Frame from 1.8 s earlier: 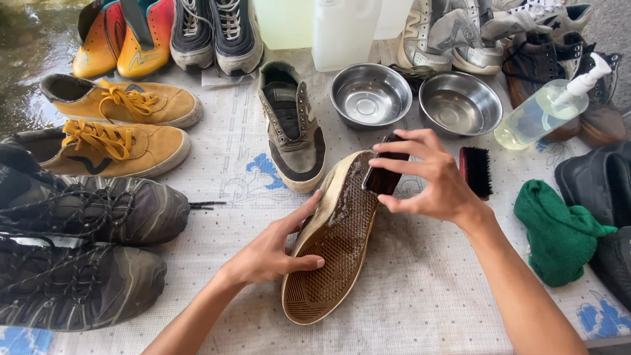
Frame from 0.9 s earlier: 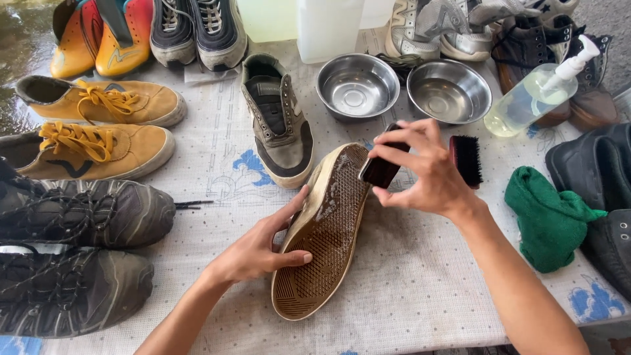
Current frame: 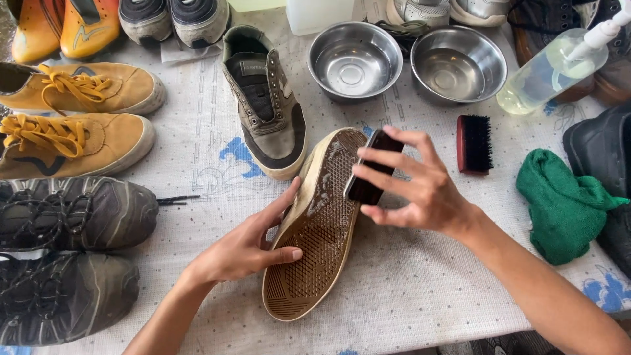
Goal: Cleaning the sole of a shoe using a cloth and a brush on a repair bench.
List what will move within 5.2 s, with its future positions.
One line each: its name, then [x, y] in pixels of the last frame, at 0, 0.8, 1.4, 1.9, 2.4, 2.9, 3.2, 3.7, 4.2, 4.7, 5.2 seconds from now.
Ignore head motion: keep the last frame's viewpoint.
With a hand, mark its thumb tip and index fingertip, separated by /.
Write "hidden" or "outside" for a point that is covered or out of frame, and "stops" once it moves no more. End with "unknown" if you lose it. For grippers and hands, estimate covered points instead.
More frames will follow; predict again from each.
dark-backed scrub brush with white bristles: [374, 168] [366, 193] [364, 190] [373, 169] [365, 191] [362, 209] [360, 211] [374, 175] [373, 178] [362, 209] [373, 177]
right hand: [359, 212]/[351, 176] [357, 235]/[348, 203] [350, 232]/[341, 193] [357, 209]/[355, 171] [352, 232]/[347, 193] [355, 253]/[346, 214] [354, 258]/[341, 215] [358, 213]/[357, 175] [362, 218]/[357, 182] [357, 247]/[345, 218] [357, 216]/[352, 178]

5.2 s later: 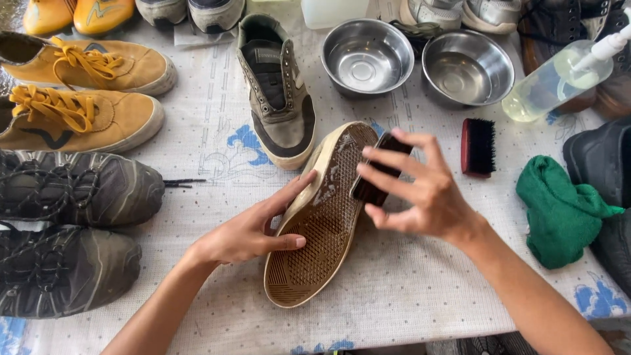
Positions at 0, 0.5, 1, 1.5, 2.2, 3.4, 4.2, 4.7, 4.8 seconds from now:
dark-backed scrub brush with white bristles: [381, 170] [387, 157] [371, 191] [382, 165] [376, 167] [394, 139] [395, 149] [395, 148] [385, 164]
right hand: [362, 207]/[360, 170] [369, 189]/[371, 154] [362, 226]/[349, 197] [365, 201]/[360, 166] [371, 209]/[356, 172] [384, 173]/[378, 140] [374, 178]/[376, 148] [376, 177]/[378, 147] [368, 195]/[368, 167]

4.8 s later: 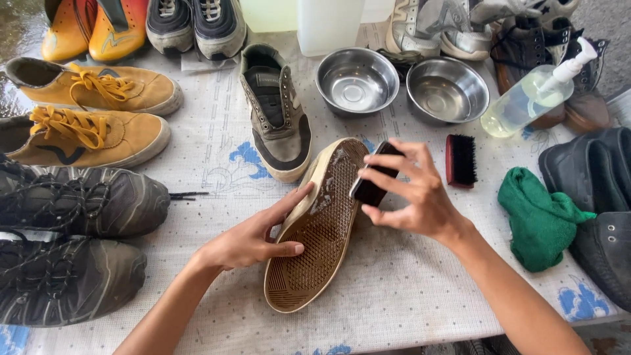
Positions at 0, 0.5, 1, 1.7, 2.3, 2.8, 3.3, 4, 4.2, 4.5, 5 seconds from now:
dark-backed scrub brush with white bristles: [377, 175] [376, 179] [382, 162] [367, 174] [360, 176] [365, 172] [347, 197] [355, 191] [354, 196] [371, 176] [349, 190]
right hand: [362, 204]/[361, 178] [361, 210]/[358, 182] [361, 190]/[358, 158] [348, 200]/[351, 167] [339, 205]/[345, 167] [337, 197]/[349, 161] [324, 231]/[332, 191] [335, 227]/[341, 184] [332, 229]/[339, 187] [345, 204]/[357, 165] [330, 229]/[332, 186]

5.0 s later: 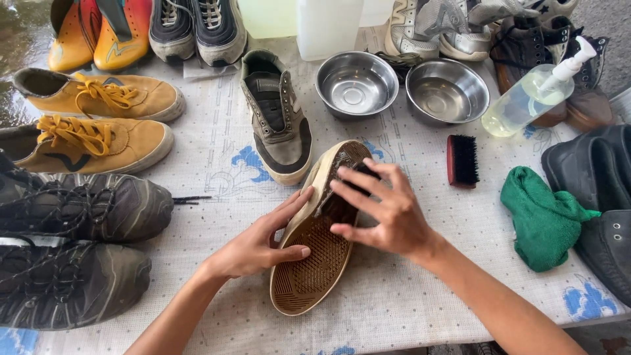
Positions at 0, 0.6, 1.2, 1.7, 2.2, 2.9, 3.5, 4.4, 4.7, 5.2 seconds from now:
dark-backed scrub brush with white bristles: [349, 192] [356, 162] [364, 146] [358, 148] [369, 153] [384, 147] [384, 159] [375, 176] [373, 184] [380, 167]
right hand: [332, 232]/[332, 188] [338, 190]/[342, 153] [341, 158]/[358, 128] [336, 163]/[349, 131] [355, 174]/[358, 141] [377, 179]/[374, 145] [376, 191]/[372, 158] [368, 210]/[360, 177] [368, 218]/[357, 185] [369, 199]/[364, 166]

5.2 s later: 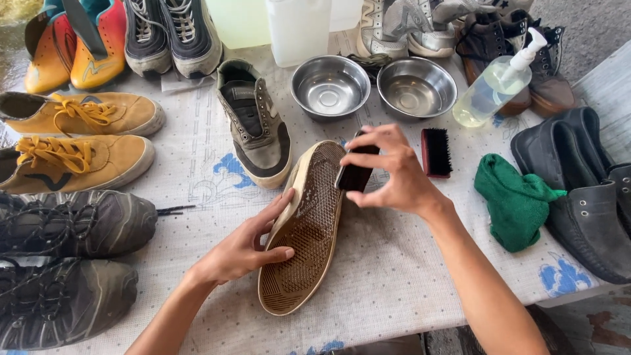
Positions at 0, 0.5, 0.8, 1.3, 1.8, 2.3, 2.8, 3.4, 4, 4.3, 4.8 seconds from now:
sneaker with brown textured sole: [303, 229] [304, 227] [304, 226] [302, 227] [288, 246] [290, 241] [285, 235] stops
dark-backed scrub brush with white bristles: [358, 164] [363, 156] [365, 152] [354, 176] [378, 150] [359, 174] [358, 176] [358, 183] [353, 193] [343, 202] [345, 195]
left hand: [292, 253]/[293, 187] [293, 251]/[294, 185] [293, 250]/[293, 185] [294, 250]/[294, 182] [253, 261]/[272, 189] [245, 262]/[248, 240] [278, 275]/[244, 232] stops
right hand: [350, 195]/[342, 164] [353, 187]/[350, 156] [355, 182]/[353, 151] [349, 209]/[339, 181] [370, 181]/[369, 141] [355, 197]/[349, 164] [361, 212]/[347, 171] [347, 220]/[339, 184] [336, 230]/[331, 190] [325, 239]/[319, 203] [324, 232]/[322, 192]

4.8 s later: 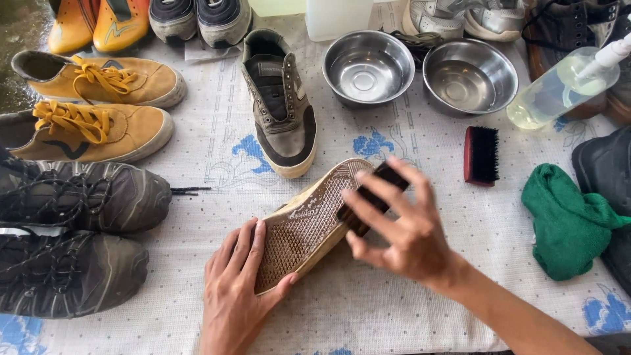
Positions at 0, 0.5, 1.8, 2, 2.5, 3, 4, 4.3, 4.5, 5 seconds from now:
dark-backed scrub brush with white bristles: [373, 198] [366, 203] [348, 216] [336, 230] [363, 204] [337, 229] [367, 203] [368, 203] [387, 185] [395, 166]
right hand: [344, 236]/[347, 192] [342, 237]/[343, 196] [329, 260]/[324, 215] [318, 275]/[313, 231] [336, 243]/[338, 200] [320, 272]/[312, 229] [347, 244]/[346, 202] [347, 244]/[345, 203] [369, 224]/[367, 182] [393, 200]/[384, 167]

